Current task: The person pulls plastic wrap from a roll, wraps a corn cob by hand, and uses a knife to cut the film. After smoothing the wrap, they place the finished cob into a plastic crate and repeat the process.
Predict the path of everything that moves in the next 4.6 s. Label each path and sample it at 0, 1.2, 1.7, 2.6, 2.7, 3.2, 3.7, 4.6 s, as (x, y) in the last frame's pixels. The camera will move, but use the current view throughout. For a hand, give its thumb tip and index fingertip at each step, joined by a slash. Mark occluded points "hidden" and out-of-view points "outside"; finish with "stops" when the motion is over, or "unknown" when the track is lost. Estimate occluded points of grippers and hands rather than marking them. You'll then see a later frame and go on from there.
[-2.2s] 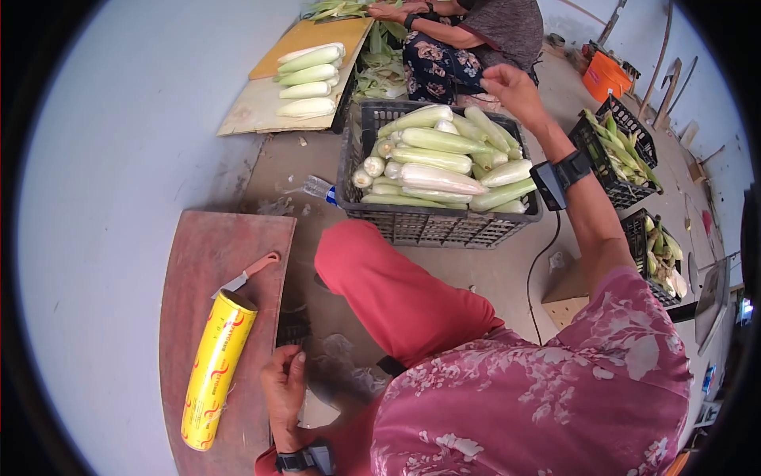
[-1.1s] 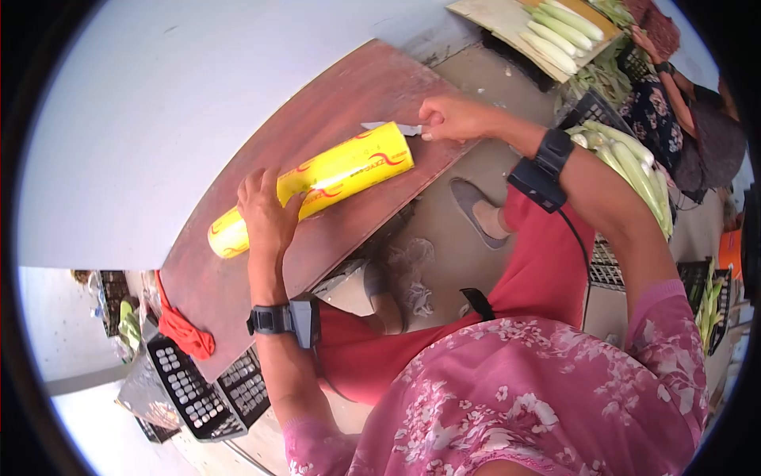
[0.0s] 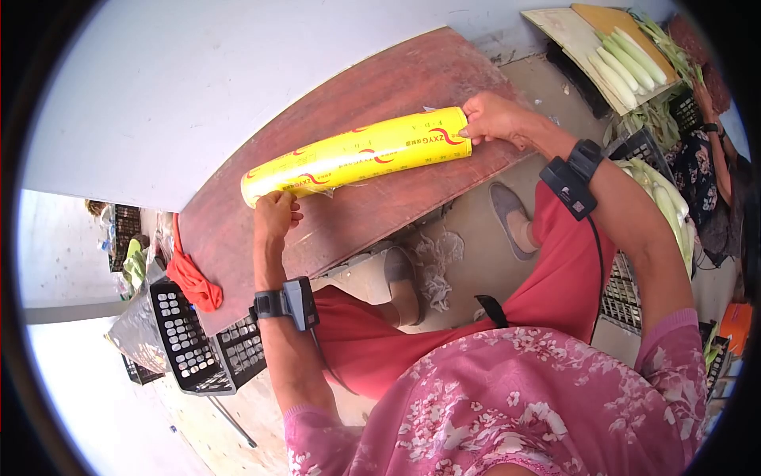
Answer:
yellow roll of plastic wrap: (354, 154) (347, 148) (337, 160) (327, 160) stops
left hand: (288, 191)/(296, 197) (318, 188)/(322, 192) (326, 203)/(330, 207) (320, 209)/(326, 207) (320, 209)/(326, 206) (291, 208)/(286, 188) (276, 209)/(275, 206) (261, 219)/(260, 219)
right hand: (460, 135)/(464, 133) (444, 117)/(443, 106) (400, 138)/(394, 128) (329, 208)/(324, 204) (327, 206)/(323, 204) (322, 201)/(322, 198) stops

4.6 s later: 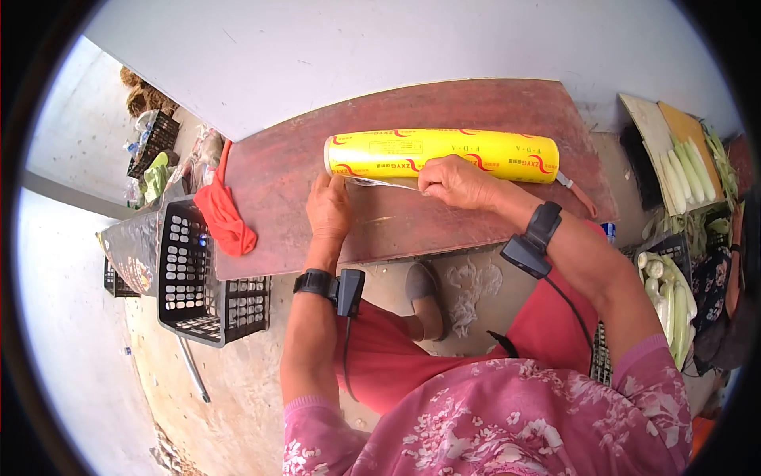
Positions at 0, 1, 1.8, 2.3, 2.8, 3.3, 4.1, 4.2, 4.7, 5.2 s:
left hand: (342, 185)/(341, 184) (333, 172)/(336, 180) (339, 169)/(342, 177) (331, 199)/(333, 202) (350, 173)/(356, 173) (346, 179)/(351, 180) (337, 204)/(342, 210) (339, 208)/(344, 216) (344, 196)/(348, 197) (364, 194)/(359, 195)

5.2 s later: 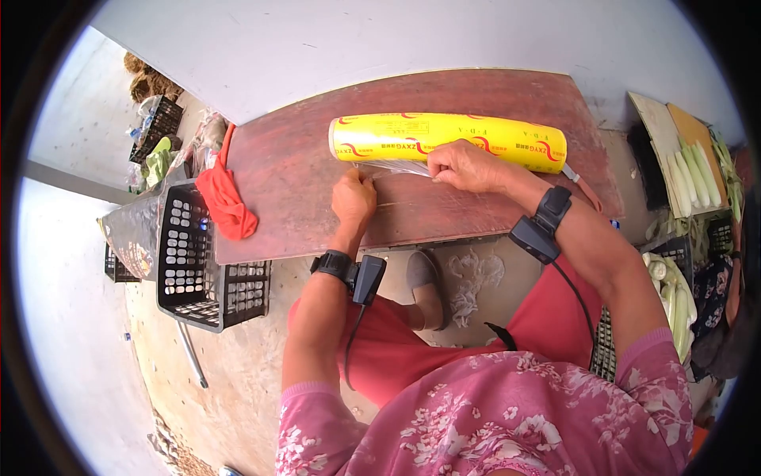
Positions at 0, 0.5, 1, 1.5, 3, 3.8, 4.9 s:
left hand: (367, 179)/(362, 181) (355, 182)/(353, 182) (348, 191)/(340, 184) (342, 198)/(346, 195) (354, 188)/(348, 192) (337, 143)/(337, 142) (337, 177)/(334, 179)
right hand: (437, 179)/(439, 174) (436, 172)/(441, 167) (439, 179)/(440, 176) (440, 190)/(441, 188) (443, 166)/(445, 163) (444, 120)/(455, 122) (452, 183)/(458, 180)

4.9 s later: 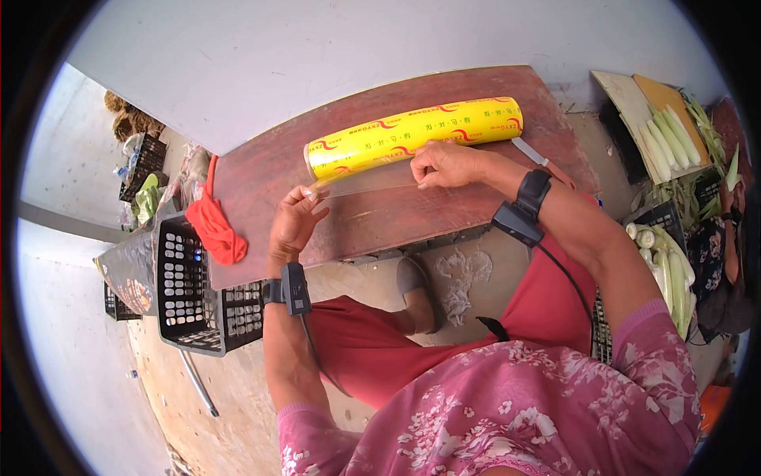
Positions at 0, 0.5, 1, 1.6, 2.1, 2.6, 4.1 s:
yellow roll of plastic wrap: (413, 134) (413, 139) (417, 148) (421, 159) (423, 165) (425, 173) (429, 174)
left hand: (313, 193)/(310, 196) (333, 227)/(333, 232) (340, 239)/(339, 243) (339, 242)/(340, 248) (342, 242)/(335, 248) (349, 248)/(353, 239) (371, 264)/(395, 223)
right hand: (421, 185)/(427, 181) (431, 200)/(434, 195) (435, 217)/(437, 212) (435, 224)/(434, 221) (438, 235)/(437, 231) (446, 240)/(423, 232) (461, 248)/(456, 243)

